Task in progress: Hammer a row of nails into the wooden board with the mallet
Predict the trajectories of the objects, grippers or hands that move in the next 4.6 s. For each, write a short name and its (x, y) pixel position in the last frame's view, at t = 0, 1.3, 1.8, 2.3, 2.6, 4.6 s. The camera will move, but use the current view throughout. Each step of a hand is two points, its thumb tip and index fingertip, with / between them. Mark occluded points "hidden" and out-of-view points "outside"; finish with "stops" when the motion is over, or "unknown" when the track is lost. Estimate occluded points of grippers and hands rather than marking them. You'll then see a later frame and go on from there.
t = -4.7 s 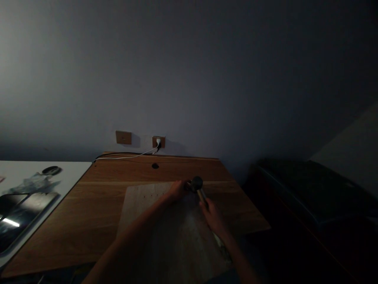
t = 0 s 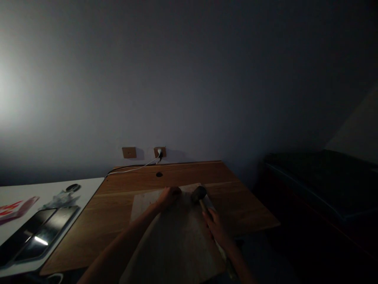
black rubber mallet with pale handle: (206, 211) (190, 206) (193, 210) (195, 211) (195, 212) hidden
left hand: (177, 196)/(181, 194) (176, 197)/(180, 190) (175, 199)/(178, 192) (174, 206)/(176, 205) (169, 196)/(174, 194) (172, 203)/(178, 200)
right hand: (202, 210)/(201, 215) (187, 205)/(186, 208) (190, 210)/(190, 214) stops

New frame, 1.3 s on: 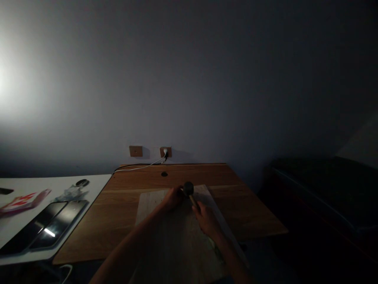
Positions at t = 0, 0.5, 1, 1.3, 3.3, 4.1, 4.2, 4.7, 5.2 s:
black rubber mallet with pale handle: (196, 207) (199, 212) (200, 213) (201, 214) hidden (200, 215) stops
left hand: (181, 198)/(185, 191) (180, 200)/(183, 192) (179, 206)/(182, 205) (175, 196)/(179, 195) (177, 203)/(183, 200) (168, 200)/(172, 198) stops
right hand: (193, 206)/(191, 209) (196, 211)/(196, 216) stops

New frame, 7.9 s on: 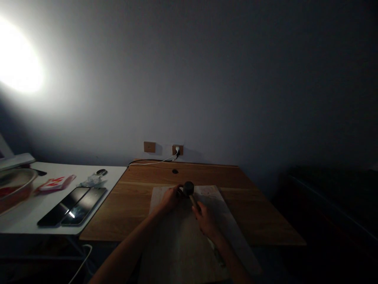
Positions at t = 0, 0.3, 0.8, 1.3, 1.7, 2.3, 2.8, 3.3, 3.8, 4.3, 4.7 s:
black rubber mallet with pale handle: (196, 206) (203, 211) (205, 212) (205, 212) (204, 213) (190, 202) (190, 201) (201, 209) stops
left hand: (179, 197)/(185, 187) (184, 203)/(189, 203) (176, 191)/(181, 190) (175, 196)/(178, 194) (174, 197)/(178, 195) (176, 198)/(179, 187) (176, 198)/(179, 188) (176, 199)/(180, 189) (180, 203)/(186, 199) (182, 210)/(190, 208) (172, 190)/(174, 188)
right hand: (193, 206)/(191, 209) (201, 212)/(200, 213) (202, 212)/(202, 211) (202, 213)/(203, 211) (202, 214)/(201, 217) (187, 203)/(186, 206) (187, 204)/(187, 207) (197, 210)/(196, 213) (200, 212)/(199, 216) stops

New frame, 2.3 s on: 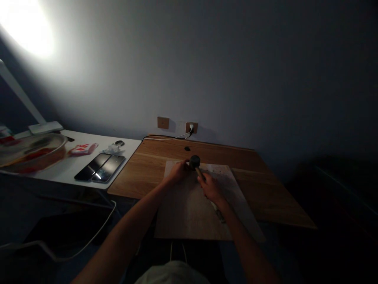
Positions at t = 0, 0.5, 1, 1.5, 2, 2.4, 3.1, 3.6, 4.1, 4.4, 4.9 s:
black rubber mallet with pale handle: (201, 176) (201, 175) (212, 183) stops
left hand: (187, 171)/(191, 163) (187, 172)/(191, 163) (187, 172)/(191, 164) (191, 176)/(197, 173) (192, 182)/(200, 181) (184, 164)/(186, 162) (183, 169)/(187, 168) stops
right hand: (198, 177)/(197, 179) (198, 177)/(197, 180) (208, 184)/(206, 187) (210, 186)/(209, 189) stops

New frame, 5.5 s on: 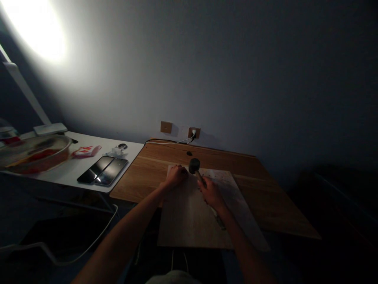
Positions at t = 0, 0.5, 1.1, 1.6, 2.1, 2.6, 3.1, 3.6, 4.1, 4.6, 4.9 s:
black rubber mallet with pale handle: (201, 181) (199, 181) (202, 181) (215, 191) (215, 191) (215, 191) (215, 191) (215, 191) (203, 186) (192, 181) (193, 181)
left hand: (185, 174)/(187, 174) (184, 174)/(187, 174) (185, 175)/(186, 174) (200, 191)/(200, 186) (184, 179)/(184, 176) (177, 175)/(180, 174) (178, 171)/(181, 170) (179, 175)/(182, 174) stops
right hand: (198, 180)/(197, 183) (197, 182)/(195, 184) (200, 183)/(198, 185) (213, 193)/(212, 193) (214, 193)/(212, 193) (214, 193)/(213, 193) (214, 193)/(212, 193) (214, 194)/(213, 196) (200, 185)/(200, 191) (190, 182)/(189, 185) (190, 182)/(190, 186)

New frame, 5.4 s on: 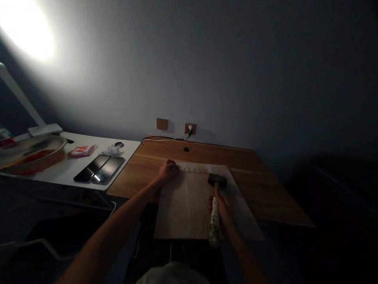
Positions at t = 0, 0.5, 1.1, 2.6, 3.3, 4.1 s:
black rubber mallet with pale handle: (216, 200) (206, 197) stops
left hand: (178, 171)/(178, 169) (178, 171)/(178, 169) (177, 170)/(177, 168) (175, 172)/(180, 169) (175, 169)/(179, 164) (184, 202)/(187, 186)
right hand: (215, 189)/(207, 198) (216, 203)/(214, 198) (228, 199)/(229, 191) (227, 200)/(227, 195) (227, 200)/(227, 194) (220, 202)/(226, 193)

